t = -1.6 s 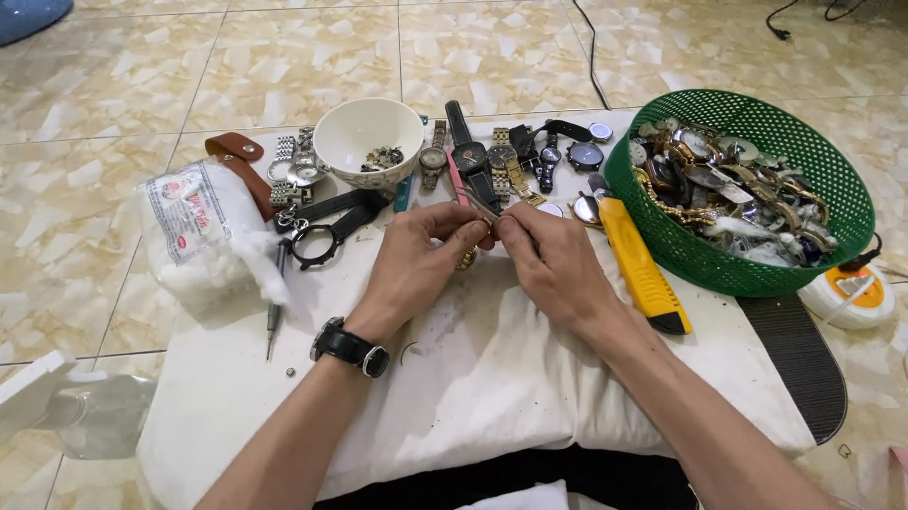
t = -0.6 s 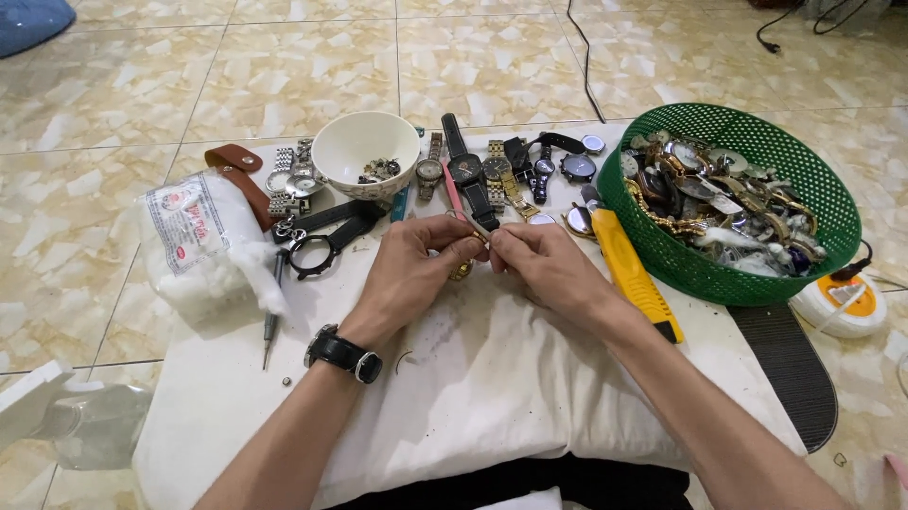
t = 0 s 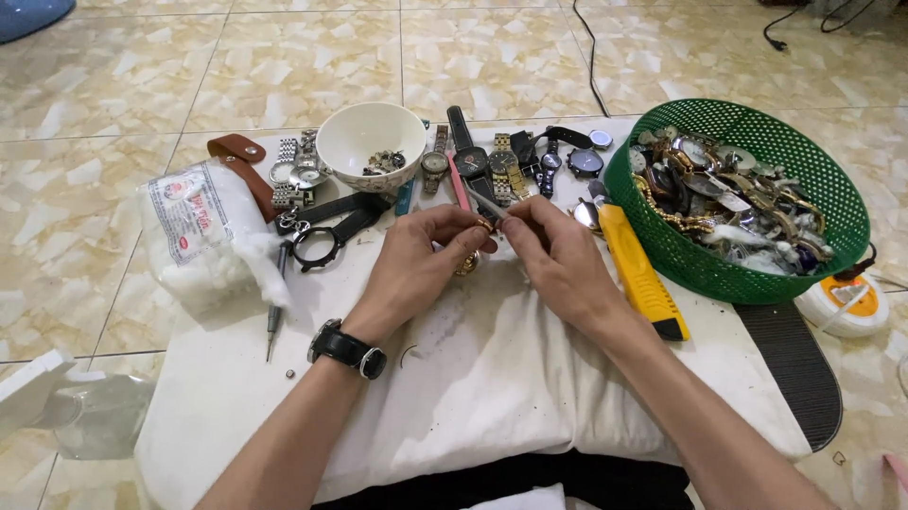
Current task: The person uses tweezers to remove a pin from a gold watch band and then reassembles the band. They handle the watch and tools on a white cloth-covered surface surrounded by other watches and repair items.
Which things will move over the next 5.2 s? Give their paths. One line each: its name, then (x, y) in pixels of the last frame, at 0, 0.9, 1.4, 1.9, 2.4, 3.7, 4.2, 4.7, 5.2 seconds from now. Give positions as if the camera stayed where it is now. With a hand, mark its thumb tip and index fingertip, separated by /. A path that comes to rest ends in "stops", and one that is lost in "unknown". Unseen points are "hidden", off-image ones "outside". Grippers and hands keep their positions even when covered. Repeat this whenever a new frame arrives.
gold watch band: (467, 262) (469, 262) (467, 262) (471, 263) (468, 263) (469, 263) (470, 265) (465, 251) (454, 237)
left hand: (487, 236)/(491, 226) (488, 236)/(491, 230) (490, 235)/(493, 231) (490, 235)/(495, 229) (490, 235)/(494, 231) (493, 238)/(497, 224) (495, 240)/(492, 224) (481, 219)/(477, 209) (442, 194)/(438, 182)
right hand: (513, 223)/(498, 228) (506, 227)/(497, 233) (508, 223)/(494, 244) (507, 228)/(497, 232) (504, 228)/(496, 240) (498, 225)/(498, 228) (495, 225)/(495, 233) (509, 234)/(512, 228) (515, 229)/(518, 224)

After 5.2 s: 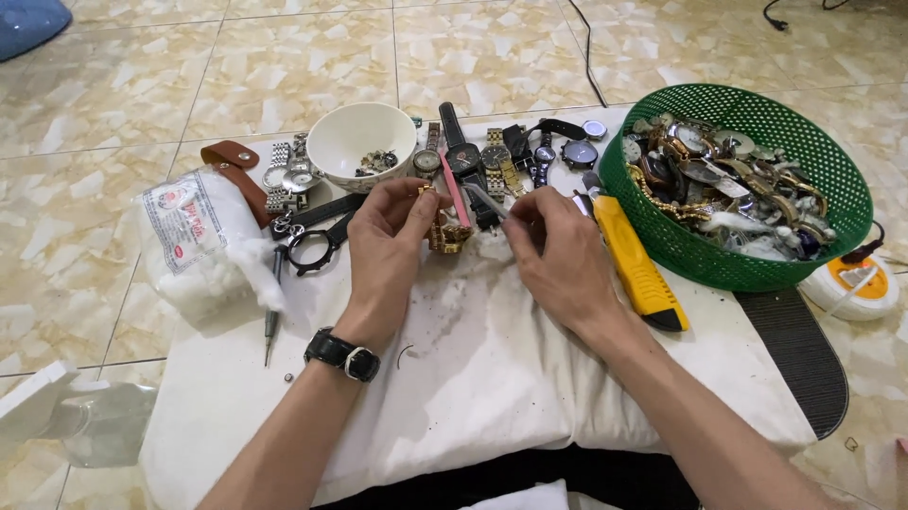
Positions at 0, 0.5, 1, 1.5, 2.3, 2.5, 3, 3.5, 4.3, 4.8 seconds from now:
gold watch band: (447, 235) (447, 239) (443, 235) (430, 242) (442, 252) (442, 255) (444, 258) stops
silver metal tweezers: (490, 203) (478, 216) (468, 227) (472, 233) (478, 245) stops
pink tweezers: (454, 188) (454, 188) (454, 188) (447, 172) (504, 205) (484, 204) (467, 207) stops
left hand: (433, 193)/(429, 181) (447, 198)/(441, 184) (429, 194)/(426, 182) (421, 186)/(418, 180) (462, 210)/(455, 196) (465, 211)/(459, 198) (469, 216)/(442, 201) (464, 220)/(429, 228) (465, 220)/(435, 231) (457, 228)/(424, 250)
right hand: (509, 225)/(512, 220) (456, 210)/(465, 193) (494, 216)/(497, 215) (449, 191)/(465, 188) (512, 222)/(493, 199) (500, 221)/(476, 189) (483, 220)/(477, 214) (482, 222)/(468, 220) (477, 212)/(466, 215) (478, 218)/(466, 223)

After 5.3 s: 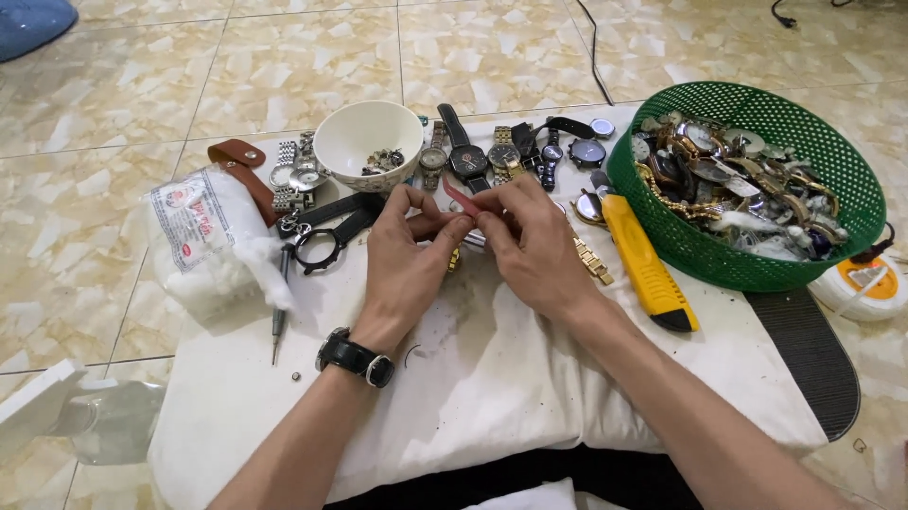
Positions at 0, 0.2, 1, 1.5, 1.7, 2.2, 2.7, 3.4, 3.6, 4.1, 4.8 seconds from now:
gold watch band: (453, 258) (452, 258) (452, 253) (455, 250) (456, 242) (449, 257) (435, 240) (432, 244) (432, 242) (433, 234) (444, 237)
pink tweezers: (463, 200) (462, 201) (464, 203) (467, 203) (476, 188) (516, 207) (515, 205) (507, 207) (503, 215) (519, 202) (510, 202)
left hand: (468, 220)/(437, 216) (469, 221)/(440, 220) (461, 224)/(429, 249) (460, 224)/(433, 236) (461, 217)/(449, 206) (458, 225)/(457, 218) (460, 243)/(451, 225) (460, 240)/(449, 228) (453, 241)/(447, 223) (456, 237)/(446, 214) (464, 239)/(459, 227)
right hand: (484, 216)/(470, 206) (484, 216)/(469, 208) (485, 218)/(467, 209) (481, 215)/(468, 209) (487, 204)/(479, 197) (511, 207)/(507, 190) (505, 205)/(510, 198) (494, 221)/(502, 206) (486, 232)/(492, 220) (500, 213)/(511, 200) (494, 211)/(497, 206)

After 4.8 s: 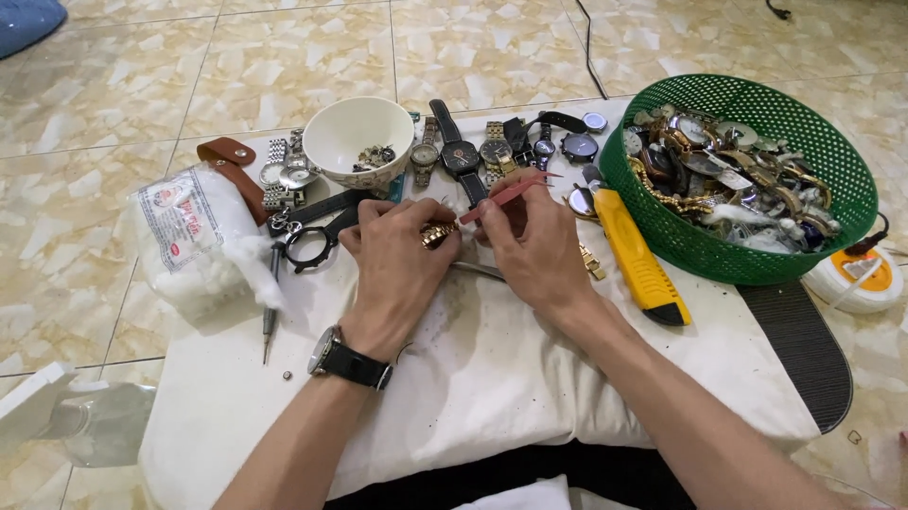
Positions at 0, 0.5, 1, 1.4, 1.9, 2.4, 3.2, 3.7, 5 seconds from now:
pink tweezers: (502, 197) (488, 201) (487, 191) (480, 180) (491, 189) (491, 190) (489, 201) (491, 192) (484, 190)
left hand: (457, 235)/(451, 222) (460, 231)/(452, 222) (456, 231)/(452, 225) (452, 237)/(450, 227) (461, 240)/(439, 233) (452, 235)/(443, 220) (444, 246)/(443, 226) (454, 239)/(443, 209) (432, 222)/(426, 210)
right hand: (486, 205)/(489, 200) (475, 206)/(483, 207) (473, 203)/(479, 204) (467, 200)/(476, 200) (470, 210)/(482, 210) (473, 208)/(481, 205) (462, 213)/(464, 205) (474, 202)/(474, 195) (462, 198)/(467, 198)

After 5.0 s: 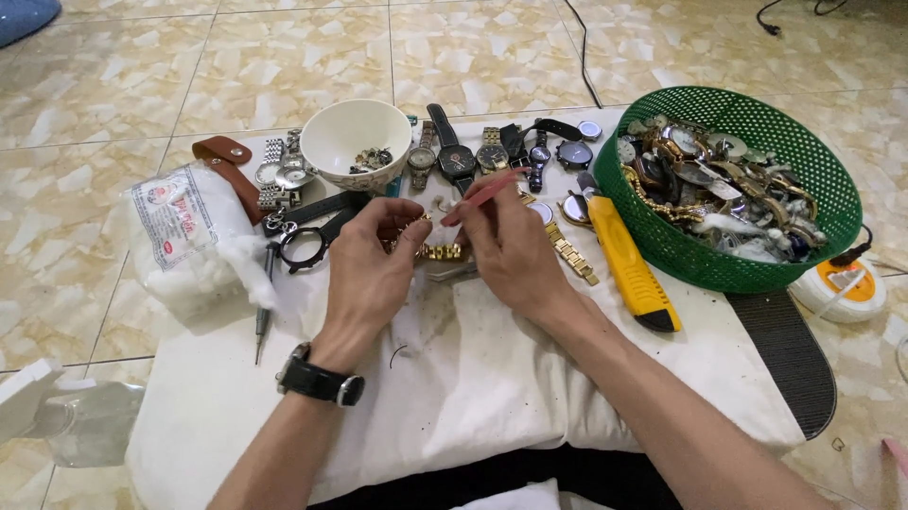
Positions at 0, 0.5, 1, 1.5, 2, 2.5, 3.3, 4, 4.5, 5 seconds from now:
gold watch band: (434, 249) (406, 203) (433, 241) (440, 246) (429, 256) stops
pink tweezers: (481, 195) (505, 183) (512, 182) (497, 193) (493, 195) (463, 226) (471, 224) (487, 204) (472, 218) (462, 274)
left hand: (428, 226)/(422, 213) (446, 181)/(431, 162) (465, 236)/(453, 228) (453, 247)/(446, 245) (445, 260)/(433, 252) (447, 256)/(434, 251) (449, 261)/(437, 249) (455, 259)/(435, 239) (452, 258)/(432, 237) (455, 261)/(437, 252)
right hand: (459, 202)/(464, 203) (492, 185)/(490, 183) (501, 181)/(499, 180) (476, 198)/(478, 198) (475, 205)/(475, 203) (448, 239)/(450, 230) (454, 233)/(455, 231) (463, 216)/(465, 206) (446, 230)/(454, 229) (457, 280)/(447, 257)

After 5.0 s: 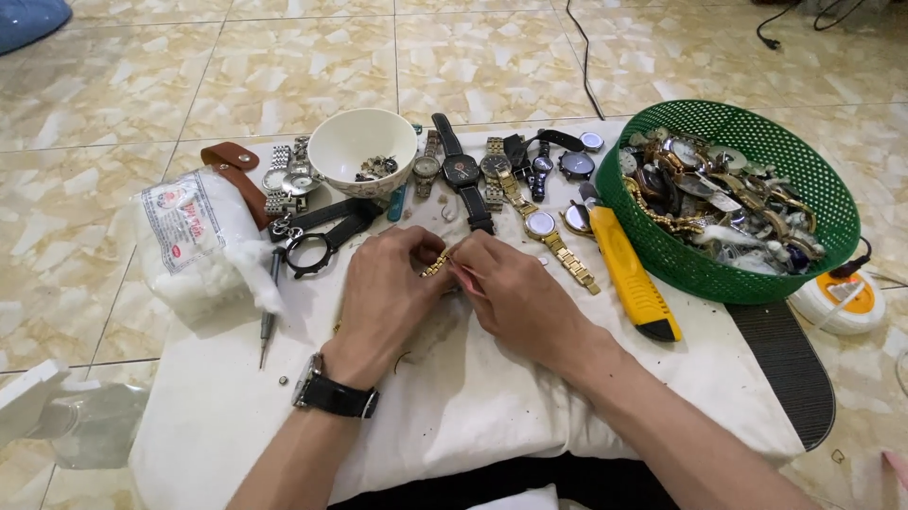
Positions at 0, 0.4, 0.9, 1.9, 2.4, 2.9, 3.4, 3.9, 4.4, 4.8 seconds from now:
gold watch band: (437, 262) (436, 264) (440, 262) (451, 248) (434, 257) (438, 252) (451, 252) stops
pink tweezers: (465, 279) (466, 285) (472, 264) (485, 249) (492, 242) (490, 242) (490, 242) (499, 237) (493, 241) (489, 236)
left hand: (458, 266)/(440, 257) (454, 265)/(437, 260) (460, 261)/(431, 263) (462, 264)/(442, 277) (453, 251)/(440, 273) (448, 249)/(441, 270) (446, 256)/(445, 276) (445, 251)/(446, 270) stops
right hand: (460, 285)/(450, 262) (458, 291)/(453, 266) (461, 264)/(464, 255) (457, 266)/(460, 269) (470, 244)/(475, 245) (468, 244)/(473, 242) (466, 242)/(472, 246) (474, 240)/(481, 239) (467, 242)/(473, 242) (466, 234)/(470, 246)

